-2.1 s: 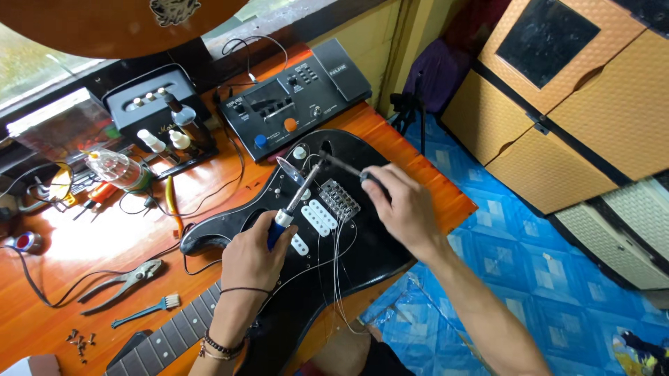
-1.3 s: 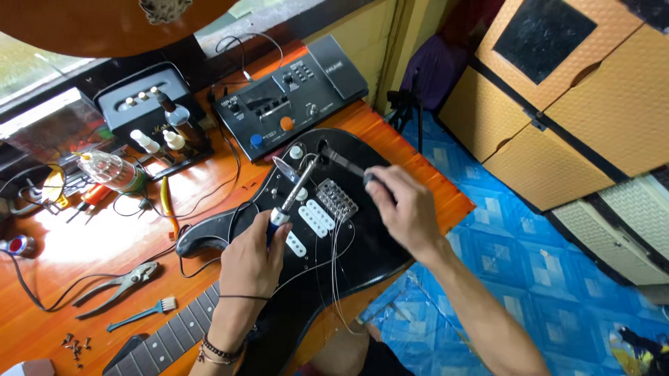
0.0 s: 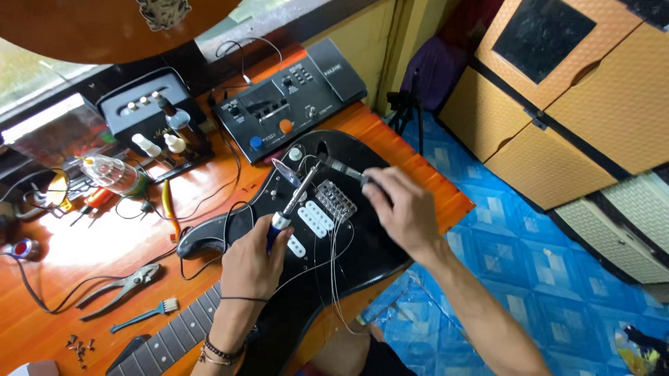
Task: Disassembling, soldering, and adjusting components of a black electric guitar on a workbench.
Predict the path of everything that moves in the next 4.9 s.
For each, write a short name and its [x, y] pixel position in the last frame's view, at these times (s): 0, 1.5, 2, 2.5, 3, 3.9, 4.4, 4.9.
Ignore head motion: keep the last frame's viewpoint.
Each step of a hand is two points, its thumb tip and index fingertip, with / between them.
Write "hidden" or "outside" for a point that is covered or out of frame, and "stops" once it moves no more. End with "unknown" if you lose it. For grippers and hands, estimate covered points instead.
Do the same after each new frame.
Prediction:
blue-handled soldering iron: [281, 220] [286, 226] [287, 225] [288, 228] [292, 229] [295, 233] stops
black-handled metal file: [361, 176] [366, 189] [367, 192] [374, 187] [365, 194] [376, 185] [364, 193] [368, 191]
left hand: [290, 235]/[282, 227] [295, 237]/[283, 235] [295, 236]/[282, 236] [297, 237]/[281, 241] [299, 238]/[286, 239] [300, 239]/[285, 258] stops
right hand: [364, 191]/[362, 178] [368, 202]/[374, 188] [366, 207]/[371, 195] [372, 201]/[376, 189] [367, 207]/[372, 194] [376, 202]/[380, 185] stops

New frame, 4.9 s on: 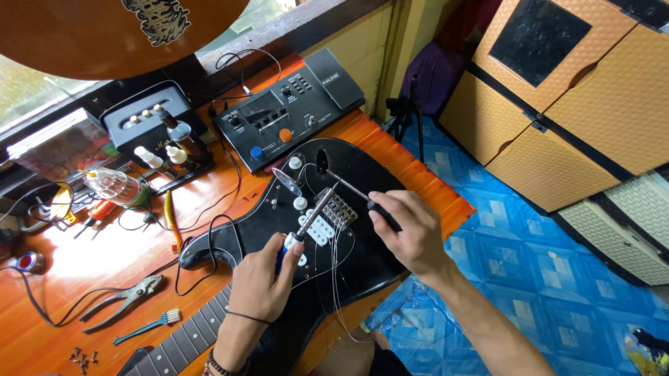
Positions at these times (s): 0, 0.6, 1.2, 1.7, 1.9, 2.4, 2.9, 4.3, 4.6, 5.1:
left hand: [299, 247]/[288, 265] [299, 247]/[286, 265] [299, 247]/[286, 265] [299, 248]/[286, 264] [304, 250]/[292, 254] [305, 251]/[291, 253] [304, 250]/[288, 254] [300, 245]/[287, 270] [305, 250]/[294, 250] [302, 249]/[296, 255]

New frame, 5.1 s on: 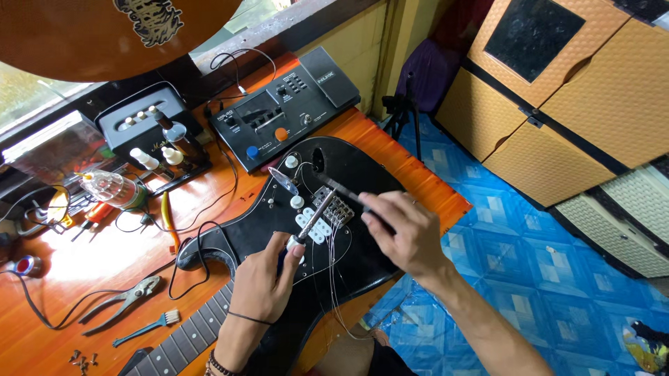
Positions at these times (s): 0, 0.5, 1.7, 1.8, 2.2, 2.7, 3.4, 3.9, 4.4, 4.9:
left hand: [300, 248]/[294, 254] [297, 248]/[291, 259] [291, 249]/[291, 274] [291, 248]/[290, 276] [291, 247]/[290, 278] [290, 246]/[288, 279] [309, 256]/[301, 262] [306, 253]/[298, 274] [306, 253]/[298, 280] [304, 253]/[297, 282]
right hand: [364, 215]/[361, 199] [366, 218]/[363, 202] [365, 221]/[362, 204] [369, 217]/[366, 199] [365, 220]/[362, 202] [372, 219]/[375, 198] [365, 219]/[365, 203] stops

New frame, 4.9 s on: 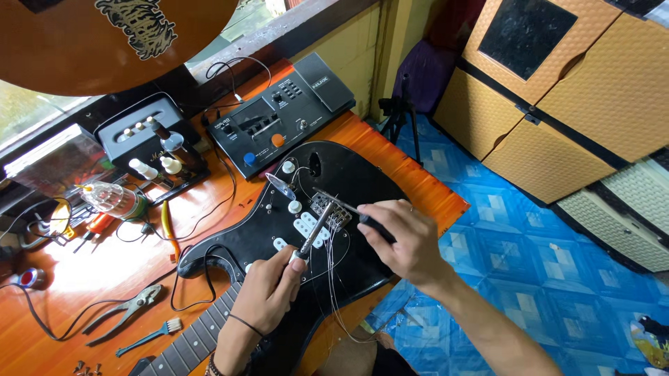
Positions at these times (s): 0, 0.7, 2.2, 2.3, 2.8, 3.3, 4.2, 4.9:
black-handled metal file: [356, 212] [362, 199] [360, 203] [364, 201] [361, 202] [361, 207] [369, 213] [381, 200]
left hand: [301, 257]/[296, 286] [303, 257]/[296, 285] [312, 265]/[298, 258] stops
right hand: [363, 224]/[362, 206] [364, 219]/[365, 202] [366, 218]/[366, 202] [368, 215]/[369, 200] [366, 220]/[366, 203] [368, 219]/[368, 206] [379, 221]/[373, 215] [382, 217]/[382, 201]

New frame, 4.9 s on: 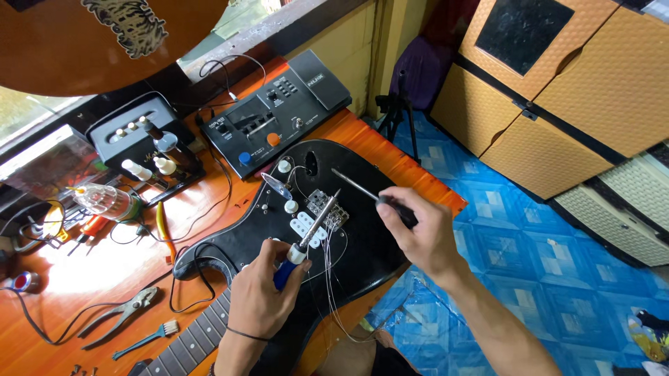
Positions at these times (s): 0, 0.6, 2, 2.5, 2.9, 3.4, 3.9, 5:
black-handled metal file: [376, 198] [371, 209] [377, 214] [374, 221] [380, 213] [380, 214] [382, 207] [377, 212]
right hand: [378, 216]/[378, 199] [376, 225]/[377, 210] [383, 228]/[385, 211] [380, 235]/[383, 216] [385, 227]/[391, 207] [384, 226]/[390, 208] [382, 226]/[389, 208] [378, 235]/[384, 215]

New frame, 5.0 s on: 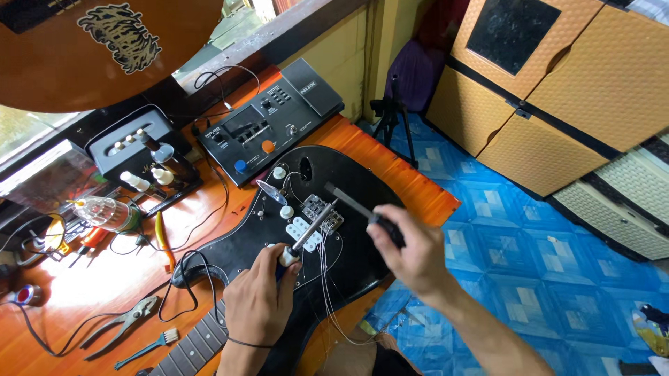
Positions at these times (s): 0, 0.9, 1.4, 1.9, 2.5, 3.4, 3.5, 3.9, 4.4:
right hand: [370, 236]/[375, 216] [377, 231]/[382, 211] [377, 235]/[381, 216] [376, 236]/[381, 217] [368, 238]/[373, 222] [375, 234]/[379, 217] [365, 241]/[369, 222] [373, 234]/[377, 217] [380, 225]/[385, 210]

